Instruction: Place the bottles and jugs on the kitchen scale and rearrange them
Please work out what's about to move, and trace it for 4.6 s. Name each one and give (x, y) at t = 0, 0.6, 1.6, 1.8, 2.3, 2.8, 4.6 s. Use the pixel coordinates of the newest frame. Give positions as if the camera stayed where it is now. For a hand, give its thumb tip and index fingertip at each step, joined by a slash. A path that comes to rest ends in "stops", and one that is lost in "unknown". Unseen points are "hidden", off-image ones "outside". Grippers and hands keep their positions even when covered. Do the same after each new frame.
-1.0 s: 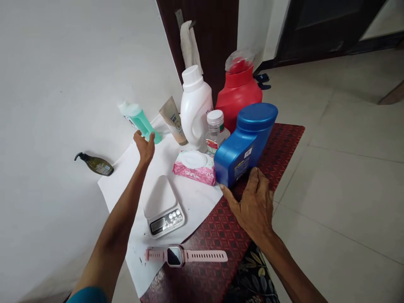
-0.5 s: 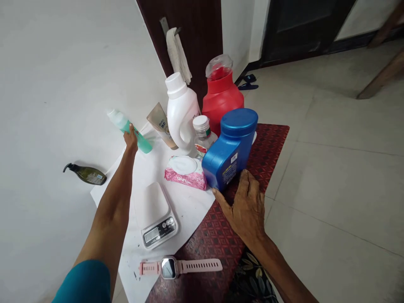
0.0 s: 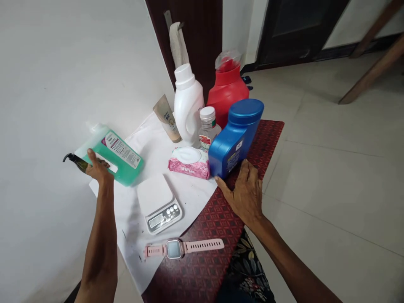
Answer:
translucent jug of green liquid: (112, 155) (75, 199) (97, 185) (97, 187) (145, 200) (197, 173) (204, 165)
left hand: (90, 149)/(98, 162) (39, 214)/(64, 221) (99, 205)/(107, 205) (105, 198)/(104, 213) (124, 208)/(125, 219) (183, 182)/(176, 189) unknown
right hand: (216, 176)/(242, 157) (215, 176)/(242, 159) (216, 173)/(242, 157) (223, 174)/(243, 157) (237, 176)/(247, 159) (248, 179)/(244, 162) (231, 193)/(230, 178)

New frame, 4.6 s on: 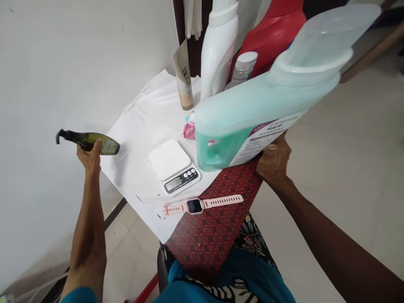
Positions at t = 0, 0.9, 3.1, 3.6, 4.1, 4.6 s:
translucent jug of green liquid: (265, 105) (265, 105) (265, 105) (256, 112) (292, 98) (168, 124)
dark olive pump bottle: hidden (160, 149) (99, 123) stops
right hand: (268, 148)/(255, 138) (271, 147)/(253, 133) (270, 145)/(253, 133) (273, 143)/(256, 122) (283, 129)/(256, 120) (274, 128)/(256, 120)

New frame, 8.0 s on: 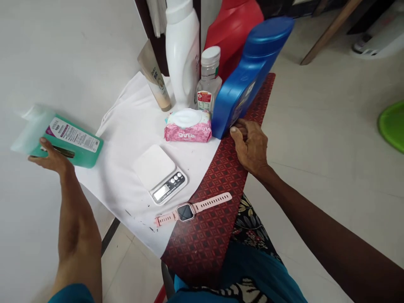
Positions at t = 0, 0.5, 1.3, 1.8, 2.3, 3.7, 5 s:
pink wet wipes pack: (187, 126) (190, 124) (147, 156) (150, 173) (148, 173) (100, 160) (116, 153)
beige squeeze tube: (154, 76) (154, 76) (154, 76) (154, 76) (154, 76) (154, 76) (109, 90)

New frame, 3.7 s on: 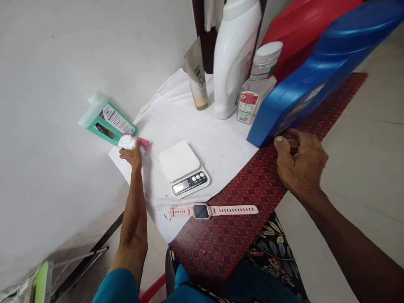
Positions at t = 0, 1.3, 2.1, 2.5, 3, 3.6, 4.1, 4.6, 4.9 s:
pink wet wipes pack: (134, 145) (147, 141) stops
beige squeeze tube: (196, 74) (159, 84) (158, 140) (142, 119) hidden hidden (162, 84) stops
white detergent jug: (235, 57) (235, 57) (235, 57) (235, 57) (235, 57) (235, 57) (231, 45) (176, 77) (146, 115)
left hand: (139, 140)/(125, 146) (162, 95)/(158, 99) (163, 150)/(154, 142) (132, 117)/(131, 124) unknown
right hand: (273, 142)/(277, 135) (282, 134)/(280, 126) (276, 137)/(279, 129) (277, 137)/(276, 130) (278, 136)/(279, 129) (280, 134)/(280, 127) (281, 134)/(280, 125) (278, 136)/(279, 127) (275, 137)/(279, 127)

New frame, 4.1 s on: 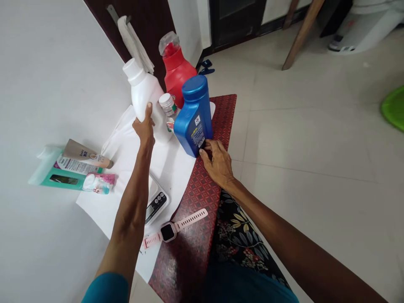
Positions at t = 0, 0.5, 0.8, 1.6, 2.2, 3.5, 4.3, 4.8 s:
white detergent jug: (148, 99) (112, 129) (93, 164) (98, 182) (92, 163) hidden (86, 149) (86, 149)
blue plastic bottle: (194, 116) (194, 116) (194, 116) (194, 116) (194, 116) (194, 116) (171, 128) (113, 181)
left hand: (148, 103)/(149, 118) (99, 137)/(103, 151) (73, 181)/(77, 200) unknown

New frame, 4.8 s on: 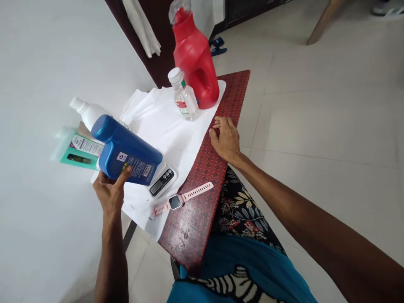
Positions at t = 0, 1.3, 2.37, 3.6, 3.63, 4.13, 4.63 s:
blue plastic bottle: (126, 153) (92, 174) (93, 164) stops
small clear bottle with white cap: (184, 95) (184, 95) (184, 95) (111, 157) (112, 159) (127, 161) (128, 160)
left hand: (130, 166)/(120, 164) (99, 184)/(93, 188) (109, 152)/(71, 157) (128, 159)/(115, 151) (129, 162)/(116, 153) (143, 166)/(129, 157) (142, 168)/(122, 152)

